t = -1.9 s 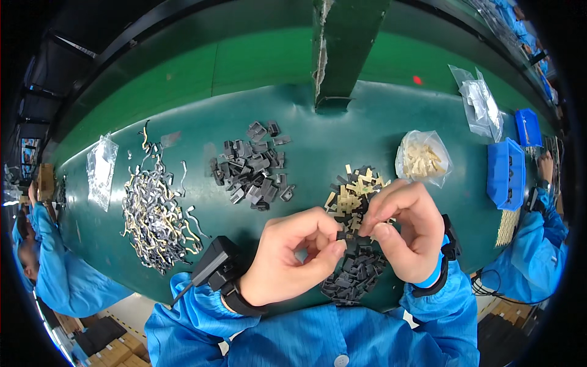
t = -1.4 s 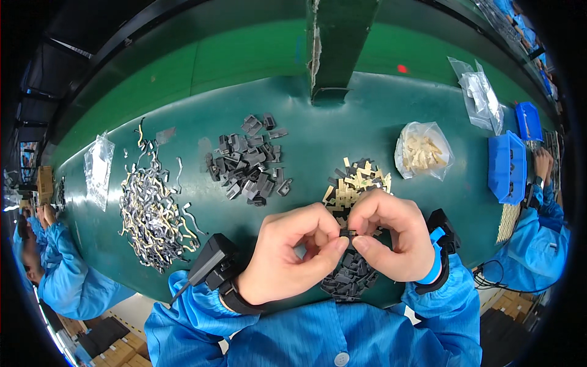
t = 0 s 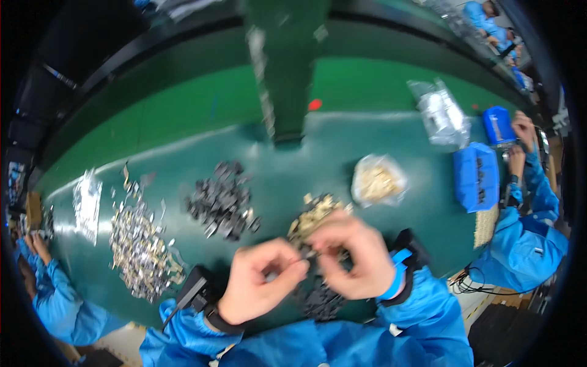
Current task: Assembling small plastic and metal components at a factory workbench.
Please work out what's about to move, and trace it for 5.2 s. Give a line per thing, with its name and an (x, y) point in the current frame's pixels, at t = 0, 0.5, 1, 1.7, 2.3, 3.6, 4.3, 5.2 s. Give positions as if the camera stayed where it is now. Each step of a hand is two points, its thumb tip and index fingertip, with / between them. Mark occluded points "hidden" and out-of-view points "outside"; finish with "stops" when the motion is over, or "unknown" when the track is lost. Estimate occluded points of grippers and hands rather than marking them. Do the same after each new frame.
left hand: (303, 265)/(298, 267) (277, 254)/(279, 255) (278, 257)/(273, 254) (275, 246)/(272, 242) (295, 252)/(299, 237) (303, 259)/(297, 254) (301, 260)/(293, 257) (297, 258)/(298, 249)
right hand: (324, 255)/(314, 236) (297, 258)/(299, 251) (296, 268)/(302, 260) (291, 264)/(296, 257) (310, 250)/(311, 243) (311, 255)/(314, 249) (309, 258)/(311, 253) (308, 257)/(308, 249)

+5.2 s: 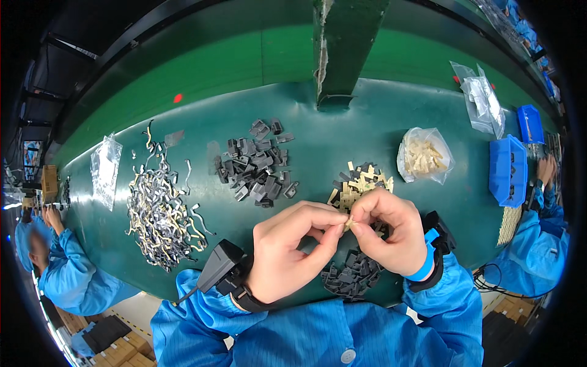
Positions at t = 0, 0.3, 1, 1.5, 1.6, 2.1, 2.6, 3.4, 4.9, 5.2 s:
left hand: (339, 229)/(341, 219) (341, 227)/(343, 216) (326, 231)/(324, 224) (327, 229)/(324, 222) (325, 228)/(323, 222) (324, 230)/(322, 224) (315, 226)/(310, 224) (308, 226)/(305, 222) (298, 213)/(297, 212) (297, 217)/(298, 215)
right hand: (350, 228)/(352, 220) (354, 224)/(358, 217) (339, 230)/(345, 227) (335, 227)/(341, 226) (334, 227)/(339, 226) (331, 229)/(336, 226) (324, 228)/(331, 225) (326, 232)/(330, 227) (331, 243)/(331, 241) (329, 239)/(333, 237)

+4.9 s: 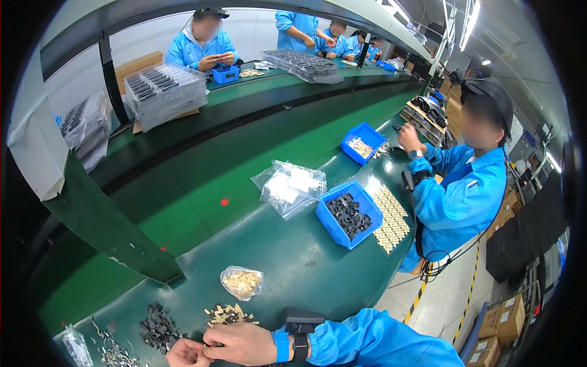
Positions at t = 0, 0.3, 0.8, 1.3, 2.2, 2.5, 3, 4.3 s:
small black adhesive pad: hidden hidden hidden hidden hidden hidden (239, 304) (292, 258)
tan backing paper strip: hidden hidden hidden hidden hidden (204, 351) (167, 334) hidden
left hand: (205, 349)/(203, 348) (207, 351)/(206, 350) (208, 353)/(208, 351) (209, 352)/(208, 352) (207, 350)/(207, 350) (201, 348)/(203, 351) (163, 340)/(163, 338) (233, 287)/(232, 283)
right hand: (220, 358)/(219, 357) (220, 357)/(221, 355) (217, 356)/(221, 351) (216, 355)/(221, 349) (216, 356)/(223, 350) (219, 349)/(218, 346) (235, 315)/(237, 310) (278, 265)/(287, 261)

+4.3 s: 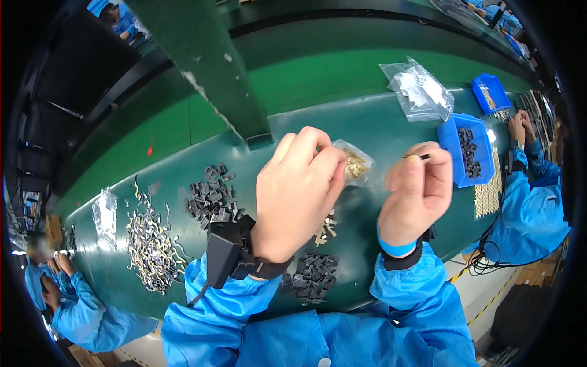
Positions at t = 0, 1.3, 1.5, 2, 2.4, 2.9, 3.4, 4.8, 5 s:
small black adhesive pad: (424, 157) (343, 157) (344, 155) (333, 156) (343, 162) (345, 164) (347, 167) hidden hidden
small black plastic part: hidden (287, 261) (286, 259) (250, 240) (267, 255) (277, 265) (264, 258) (94, 252) (93, 258)
left hand: (331, 167)/(335, 160) (302, 259)/(302, 253) (301, 260)/(302, 253) (271, 236)/(277, 223) (286, 254)/(289, 249) (290, 264)/(292, 260) (282, 261)/(284, 248) (96, 260)/(93, 249) (94, 264)/(91, 255)
right hand: (405, 158)/(416, 158) (340, 164)/(350, 165) (340, 163)/(350, 165) (329, 164)/(340, 165) (337, 169)/(344, 168) unknown

